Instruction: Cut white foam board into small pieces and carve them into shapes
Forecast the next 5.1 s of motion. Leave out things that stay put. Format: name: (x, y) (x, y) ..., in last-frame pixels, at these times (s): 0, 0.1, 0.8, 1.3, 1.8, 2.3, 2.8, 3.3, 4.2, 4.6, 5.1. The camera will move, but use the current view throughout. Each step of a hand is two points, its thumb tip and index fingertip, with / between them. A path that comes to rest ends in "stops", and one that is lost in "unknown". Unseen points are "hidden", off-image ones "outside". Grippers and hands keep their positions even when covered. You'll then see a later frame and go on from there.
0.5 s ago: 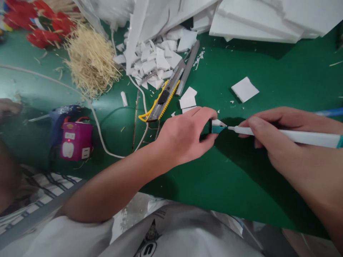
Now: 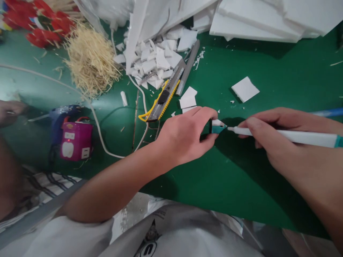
teal-colored foam shape: (218, 126) (218, 126) (218, 127) (216, 117) (217, 123) (218, 124) stops
white marker with teal end: (289, 136) (289, 136) (291, 136) (292, 134) (293, 134) (289, 133) (286, 132) (283, 131) (289, 134) (287, 134) (288, 136)
left hand: (210, 133)/(213, 123) (210, 133)/(212, 122) (211, 133)/(212, 122) (212, 130)/(211, 110) (209, 133)/(212, 113) (209, 131)/(211, 118) (210, 131)/(213, 118) (210, 131)/(212, 119) (211, 130)/(211, 120) (208, 132)/(211, 122) (207, 129)/(210, 123)
right hand: (246, 117)/(241, 128) (251, 116)/(243, 126) (253, 119)/(245, 130) (254, 115)/(245, 125) (254, 115)/(244, 123) (245, 114)/(239, 122) (241, 116)/(238, 121) (241, 116)/(239, 124) (245, 115)/(239, 127) (244, 117)/(240, 127) (248, 118)/(242, 129)

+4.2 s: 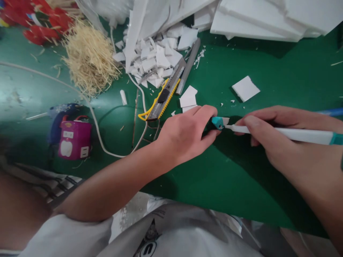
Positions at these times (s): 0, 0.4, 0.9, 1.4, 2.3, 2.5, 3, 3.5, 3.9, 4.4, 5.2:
white marker with teal end: (288, 133) (286, 133) (287, 136) (286, 137) (283, 132) (284, 133) (280, 130) (280, 130) (283, 131) (286, 132) (288, 133)
right hand: (245, 115)/(239, 127) (243, 116)/(239, 126) (248, 118)/(241, 129) (245, 118)/(240, 130) (240, 117)/(237, 124) (236, 119)/(236, 124) (235, 117)/(236, 121) (238, 115)/(237, 120) (237, 114)/(237, 121) (240, 118)/(239, 124) (248, 115)/(241, 127)

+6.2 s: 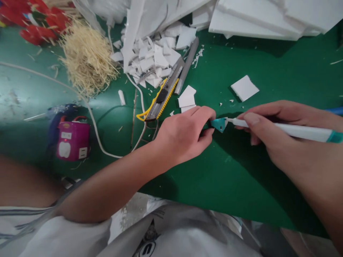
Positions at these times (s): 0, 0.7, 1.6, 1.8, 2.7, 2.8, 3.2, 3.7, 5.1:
right hand: (249, 111)/(243, 123) (249, 109)/(244, 124) (251, 111)/(244, 124) (252, 112)/(247, 129) (252, 110)/(244, 124) (252, 108)/(244, 119) (254, 111)/(245, 126) (250, 111)/(244, 122) (250, 112)/(244, 127)

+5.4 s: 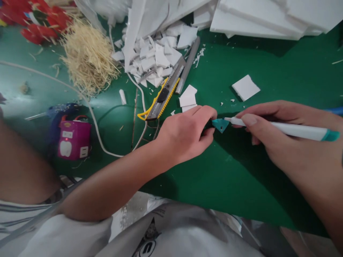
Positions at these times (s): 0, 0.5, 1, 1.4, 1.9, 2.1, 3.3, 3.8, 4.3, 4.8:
teal-colored foam shape: (221, 125) (220, 126) (218, 125) (215, 120) (215, 120) (215, 119) (226, 112) (203, 78) (229, 105) (233, 46)
white marker with teal end: (283, 128) (284, 128) (293, 129) (294, 130) (304, 130) (306, 130) outside outside outside outside
left hand: (206, 128)/(210, 123) (205, 128)/(210, 122) (207, 129)/(212, 110) (206, 127)/(213, 114) (224, 140)/(207, 139) (226, 142)/(216, 137) (225, 117)/(228, 106) (196, 81)/(203, 71) (230, 109)/(231, 99) (223, 50)/(235, 32)
right hand: (241, 111)/(238, 120) (237, 114)/(237, 121) (253, 109)/(243, 120) (254, 110)/(245, 121) (256, 108)/(249, 119) (259, 107)/(250, 119) (335, 84)/(318, 99) (330, 86)/(317, 95) outside/(342, 88) outside/(330, 93)

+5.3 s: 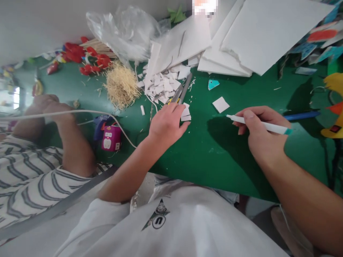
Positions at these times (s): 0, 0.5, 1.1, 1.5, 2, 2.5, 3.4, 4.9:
white marker with teal end: (259, 125) (257, 126) (255, 127) (257, 127) (261, 126) (264, 124) (242, 134) (228, 150)
translucent marker cap: (171, 128) (171, 128) (171, 128) (171, 128) (171, 128) (179, 129) (194, 130) (208, 146)
small white foam rectangle: (186, 119) (186, 119) (196, 123) (202, 131) (199, 132) stops
small white foam rectangle: (186, 108) (186, 108) (200, 115) (206, 125) stops
small white foam rectangle: (185, 113) (185, 113) (198, 118) (205, 127) (202, 128) stops
left hand: (184, 119)/(184, 110) (188, 120)/(193, 105) (198, 125)/(202, 109) (202, 131)/(208, 120) (212, 153)/(216, 143) (184, 123)/(182, 124) (186, 131)/(189, 131) (205, 149)/(204, 152)
right hand: (243, 113)/(237, 117) (238, 114)/(234, 118) (235, 117)/(232, 122) (236, 116)/(231, 120) (238, 115)/(232, 118) (240, 113)/(236, 115) (220, 129)/(217, 129) (267, 113)/(244, 117)

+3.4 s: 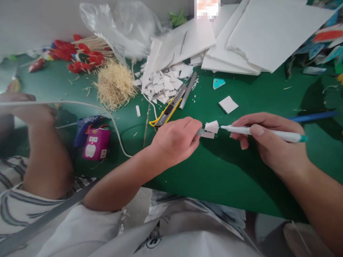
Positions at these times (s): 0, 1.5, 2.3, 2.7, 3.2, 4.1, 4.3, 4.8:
white marker with teal end: (265, 133) (244, 155) (237, 163) stops
translucent marker cap: (200, 132) (219, 151) (214, 157) stops
yellow utility knife: (169, 109) (169, 109) (169, 109) (169, 109) (173, 108) (199, 138) (200, 140) (204, 137)
white foam square: (228, 105) (228, 105) (235, 105) (221, 124) (215, 132) (220, 126) stops
small white foam rectangle: (208, 135) (208, 135) (209, 136) (198, 115) stops
small white foam rectangle: (213, 125) (213, 125) (215, 126) (203, 105) stops
small white foam rectangle: (211, 128) (211, 128) (213, 130) (206, 109) stops
left hand: (193, 132)/(195, 133) (219, 154)/(217, 158) (210, 138)/(218, 118) (197, 113)/(198, 96) (165, 118)/(162, 116) (192, 143)/(198, 132) (195, 145)/(205, 132) (196, 143)/(206, 131)
right hand: (244, 125)/(236, 126) (320, 97)/(272, 110) (238, 115)/(232, 98) (229, 129)/(219, 116) (218, 137)/(214, 127) (224, 131)/(220, 119) (225, 131)/(220, 121) (225, 129)/(219, 124)

